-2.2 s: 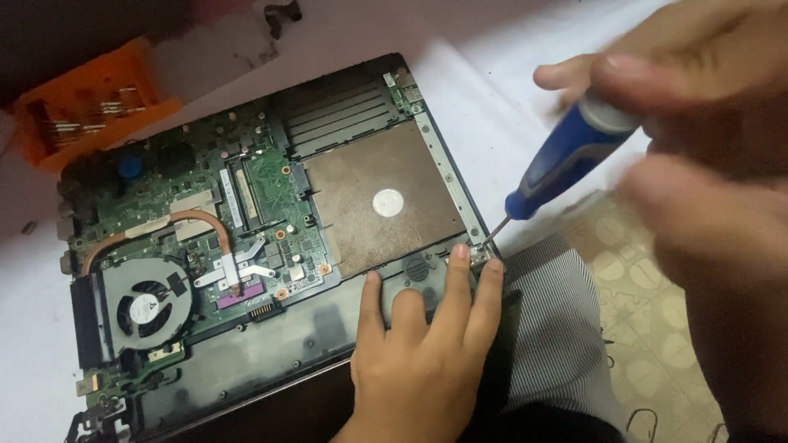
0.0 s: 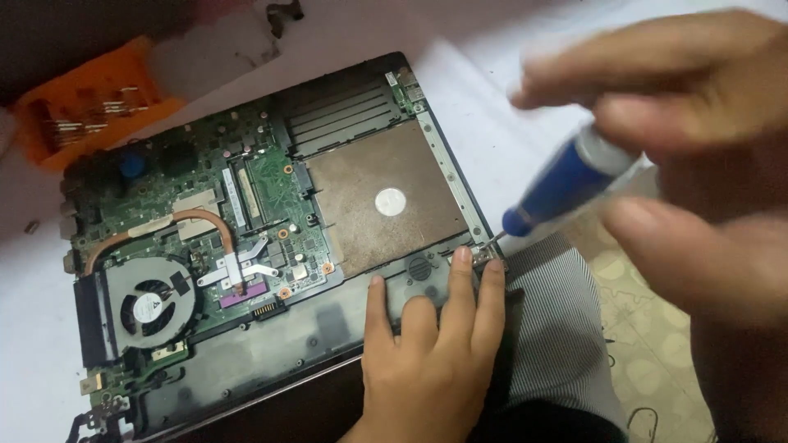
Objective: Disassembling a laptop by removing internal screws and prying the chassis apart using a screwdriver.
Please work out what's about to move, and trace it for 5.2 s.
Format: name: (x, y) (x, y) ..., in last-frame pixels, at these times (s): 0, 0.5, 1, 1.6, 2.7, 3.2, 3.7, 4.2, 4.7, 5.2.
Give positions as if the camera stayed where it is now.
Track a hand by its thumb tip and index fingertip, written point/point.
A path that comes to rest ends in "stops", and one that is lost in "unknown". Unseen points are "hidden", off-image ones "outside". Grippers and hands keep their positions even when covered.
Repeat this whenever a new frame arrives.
blue and grey screwdriver: hidden (569, 173) (552, 184) (559, 174) (549, 171) (554, 175) (742, 184) hidden hidden hidden
open laptop with exposed motherboard: (271, 239) (271, 239) (271, 239) (271, 239) (271, 239) (271, 239) (271, 239) (260, 245) (280, 235) (199, 266)
left hand: (483, 300)/(497, 264) (478, 301)/(497, 264) (485, 299)/(496, 266) (482, 294)/(498, 266) (485, 299)/(500, 267) (489, 300)/(499, 267) (278, 419)/(239, 333) outside/(100, 394) outside outside

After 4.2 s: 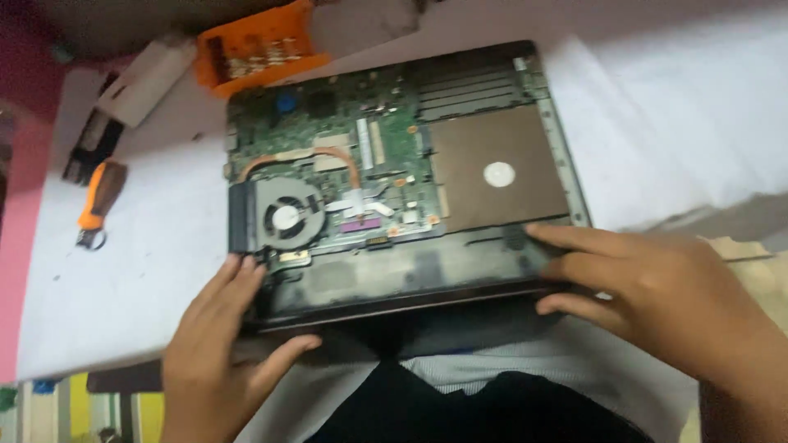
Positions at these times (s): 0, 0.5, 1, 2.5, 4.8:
open laptop with exposed motherboard: (392, 185) (396, 184) (344, 190) (402, 174) (402, 174)
left hand: (314, 341)/(259, 271) (241, 346)/(192, 286) (213, 344)/(189, 315) (222, 323)/(215, 311) (262, 286)/(260, 295)
right hand: (548, 311)/(562, 285) (565, 299)/(569, 261) (312, 346)/(302, 303) (332, 342)/(346, 322) outside

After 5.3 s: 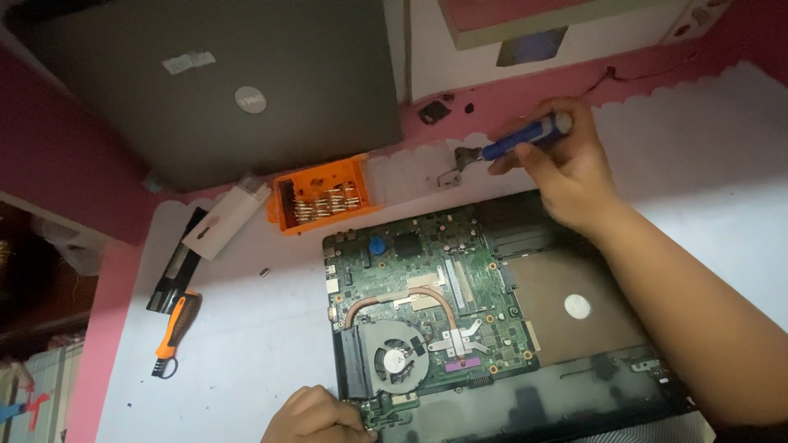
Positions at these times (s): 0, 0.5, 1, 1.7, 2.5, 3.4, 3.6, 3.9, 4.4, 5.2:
blue and grey screwdriver: (505, 145) (523, 133) (552, 175) (558, 403) (551, 423) (534, 424) (520, 413) (505, 406) (490, 377) (397, 433)
tiny screw: hidden (449, 164) (423, 241) (384, 362) (383, 388) (381, 399) (385, 409) (374, 412) (365, 415) hidden
left hand: (380, 434)/(363, 433) outside/(379, 434) (351, 406)/(355, 388) (377, 369)/(396, 341) (374, 393)/(376, 378) (378, 404)/(378, 391) (381, 414)/(381, 401) (373, 415)/(374, 401) (367, 419)/(367, 402) outside
right hand: (520, 144)/(538, 121) (547, 123)/(565, 110) (591, 160)/(599, 146) (598, 440)/(625, 411) outside/(618, 439) outside/(586, 424) outside/(593, 398) (568, 422)/(560, 373) (532, 383)/(548, 333) outside/(430, 411)

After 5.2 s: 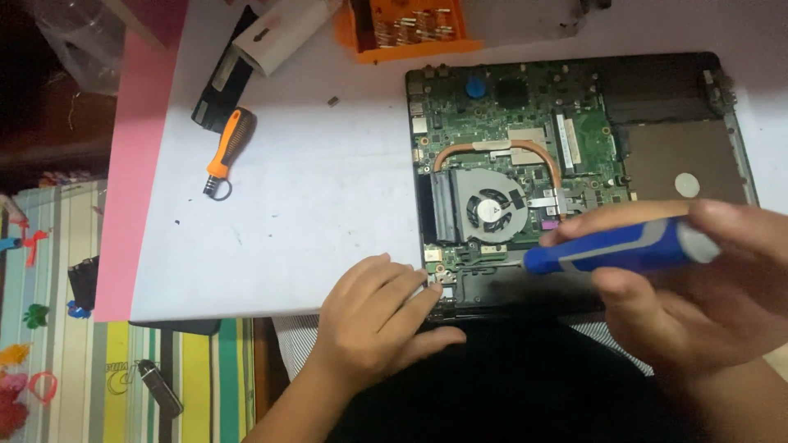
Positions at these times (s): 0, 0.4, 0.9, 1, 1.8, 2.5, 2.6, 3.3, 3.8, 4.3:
blue and grey screwdriver: (579, 253) (552, 258) (520, 245) (504, 263) (489, 267) (488, 264) (489, 254) (490, 277) (500, 265) (491, 272)
left hand: (468, 330)/(432, 294) (466, 324)/(431, 290) (461, 334)/(433, 278) (467, 318)/(452, 243) (486, 286)/(486, 247) (467, 268)/(471, 262) (463, 271)/(478, 242) (472, 291)/(489, 253) (488, 292)/(508, 268) (473, 291)/(471, 273)
right hand: (591, 275)/(685, 211) (575, 272)/(566, 241) (537, 266)/(580, 204) (538, 285)/(552, 228) (498, 330)/(513, 256) (509, 309)/(507, 266) (491, 291)/(513, 247) (518, 309)/(523, 270) (491, 297)/(528, 257) (457, 301)/(498, 256)

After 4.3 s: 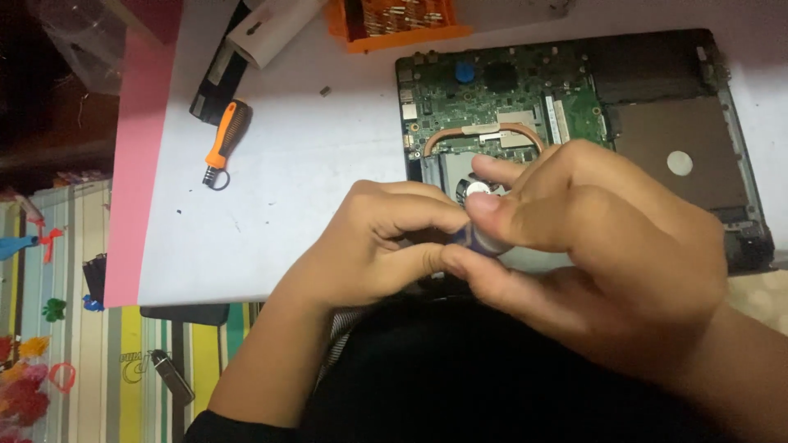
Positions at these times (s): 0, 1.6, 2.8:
blue and grey screwdriver: (478, 236) hidden outside
left hand: (463, 257)/(463, 243) (448, 265)/(448, 250) (462, 268)/(464, 246)

